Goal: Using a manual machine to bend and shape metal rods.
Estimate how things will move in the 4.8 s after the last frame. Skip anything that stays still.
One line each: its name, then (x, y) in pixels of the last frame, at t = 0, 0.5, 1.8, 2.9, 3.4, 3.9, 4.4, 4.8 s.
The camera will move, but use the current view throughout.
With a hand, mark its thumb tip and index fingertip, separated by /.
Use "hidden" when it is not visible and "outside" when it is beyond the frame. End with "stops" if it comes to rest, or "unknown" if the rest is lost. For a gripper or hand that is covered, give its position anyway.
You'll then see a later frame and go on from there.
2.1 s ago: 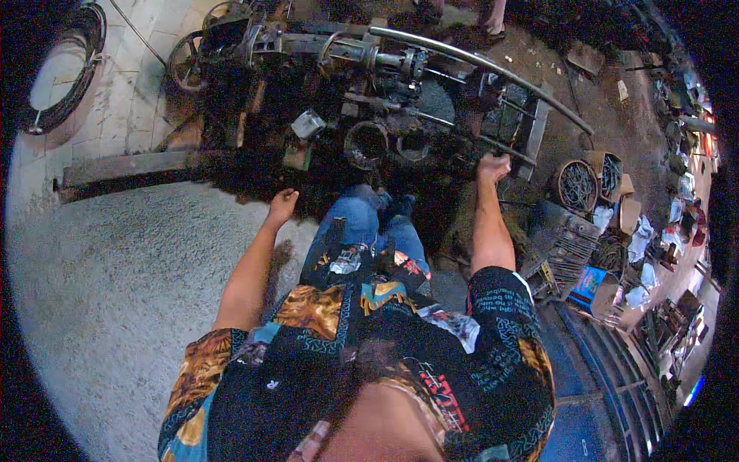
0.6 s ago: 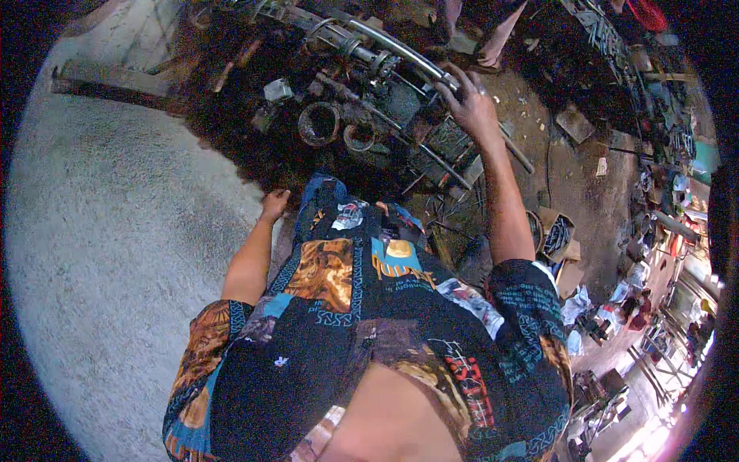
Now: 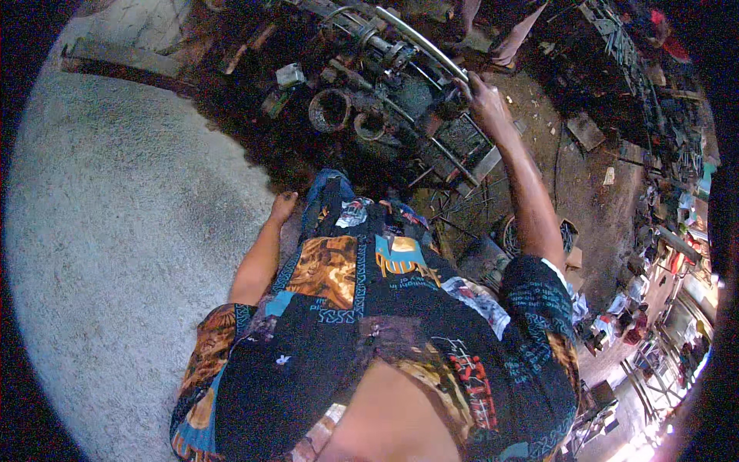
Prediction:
long steel handle bar: (460, 76) (464, 76) (485, 95) (460, 86) (470, 103) (465, 105) (458, 110) (457, 110)
green switch lever: (281, 104) (281, 104) (282, 106) (268, 101) (304, 99) stops
left hand: (298, 191)/(295, 191) (292, 194)/(291, 195) (257, 130)/(279, 110) (257, 100)/(265, 104) (316, 12)/(309, 6) outside (346, 8)/outside (337, 10)/outside
right hand: (464, 84)/(470, 79) (465, 93)/(467, 76) (483, 94)/(496, 90) (462, 121)/(475, 116) (492, 94)/(489, 87) (482, 87)/(475, 81) (477, 82)/(473, 80) (483, 89)/(484, 77)

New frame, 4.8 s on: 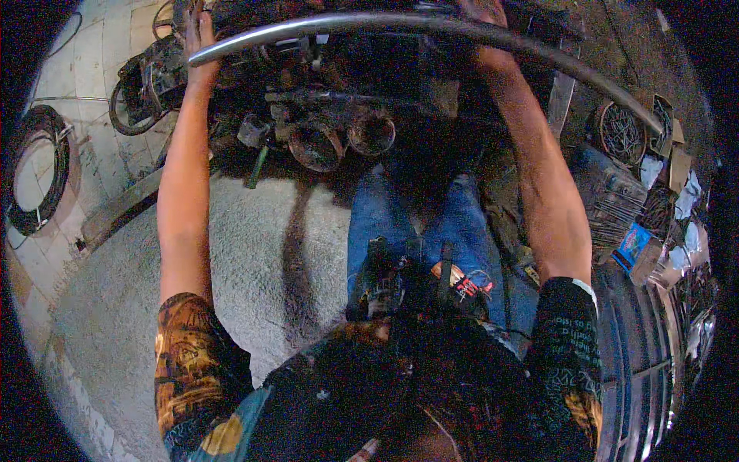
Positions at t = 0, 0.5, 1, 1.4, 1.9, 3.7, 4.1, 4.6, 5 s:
long steel handle bar: (445, 24) (456, 29) (427, 44) (413, 65) (405, 113) (367, 135) (374, 141) (380, 143) (397, 105)
left hand: (212, 36)/(199, 18) (224, 22)/(213, 4) (201, 37)/(188, 23) (183, 40)/(182, 20) (161, 58)/(176, 32) (175, 73)/(179, 51) (176, 74)/(179, 49) (176, 70)/(177, 38) (182, 59)/(180, 36)
right hand: outside outside outside (463, 17)/outside (482, 30)/(467, 17) (419, 79)/(399, 66) (428, 88)/(409, 71) (431, 114)/(417, 95) (453, 85)/(441, 69)

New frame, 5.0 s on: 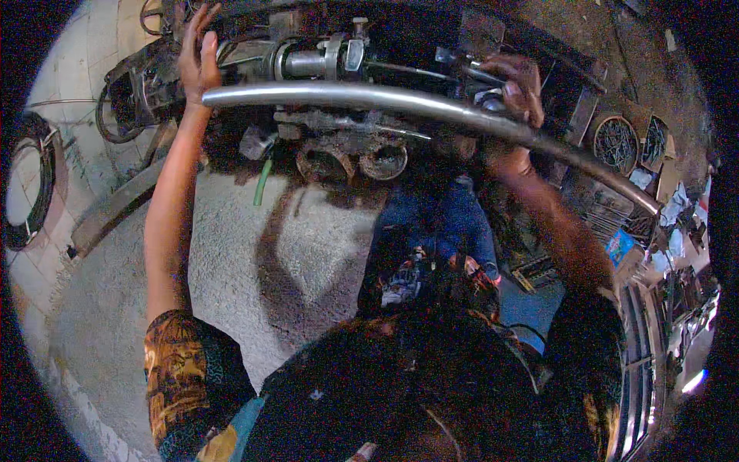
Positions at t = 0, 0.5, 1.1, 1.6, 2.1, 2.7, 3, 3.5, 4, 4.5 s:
long steel handle bar: (445, 109) (292, 33) (286, 29) (558, 91) (547, 83) (546, 85) (569, 84) (556, 73) (524, 68) (511, 69)
left hand: (208, 32)/(205, 7) (221, 14)/outside (166, 25)/(180, 7) outside outside outside outside outside outside outside
right hand: (500, 98)/(488, 81) (492, 61)/(488, 46) (471, 21)/(470, 29) (457, 30)/(451, 26) (445, 36)/(451, 31) (463, 26)/(458, 27) (461, 19)/(460, 17) (453, 11)/(451, 12) (445, 23)/(446, 30) (452, 37)/(446, 38)

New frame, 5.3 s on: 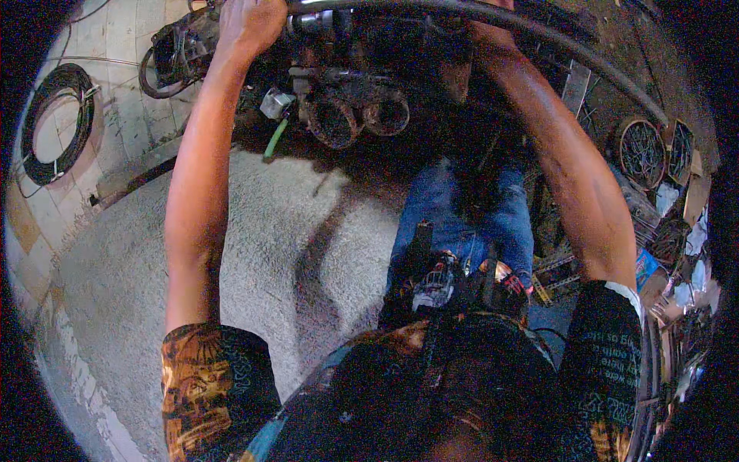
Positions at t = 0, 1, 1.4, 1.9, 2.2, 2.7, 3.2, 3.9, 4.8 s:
long steel handle bar: (485, 13) (489, 18) (489, 25) (470, 17) (466, 12) (466, 18) (466, 13) (484, 18) (458, 13)
left hand: outside outside outside outside outside outside (203, 47)/(197, 39) (237, 40)/(236, 31) (238, 36)/(229, 25)
right hand: outside (467, 2)/outside (466, 3)/outside outside outside outside (462, 1)/outside (499, 13)/(481, 8) (475, 17)/(473, 4)

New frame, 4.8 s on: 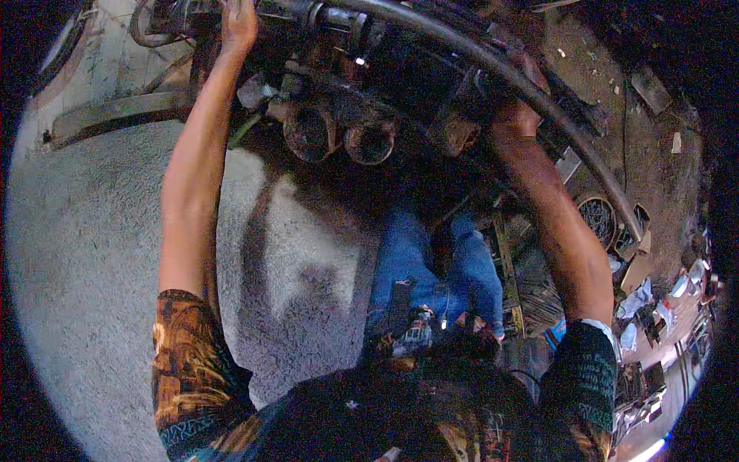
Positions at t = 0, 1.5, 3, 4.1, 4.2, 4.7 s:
long steel handle bar: (491, 64) (484, 53) (602, 94) (631, 118) (630, 113) (641, 120)
green switch lever: (244, 131) (244, 131) (293, 134) (308, 131) stops
left hand: outside outside (296, 156)/(271, 125) (296, 168)/(291, 143) stops
right hand: (507, 75)/(508, 60) (505, 46)/(487, 36) (607, 118)/(620, 97) (626, 139)/(638, 120) (628, 139)/(637, 122) (641, 140)/(652, 120)

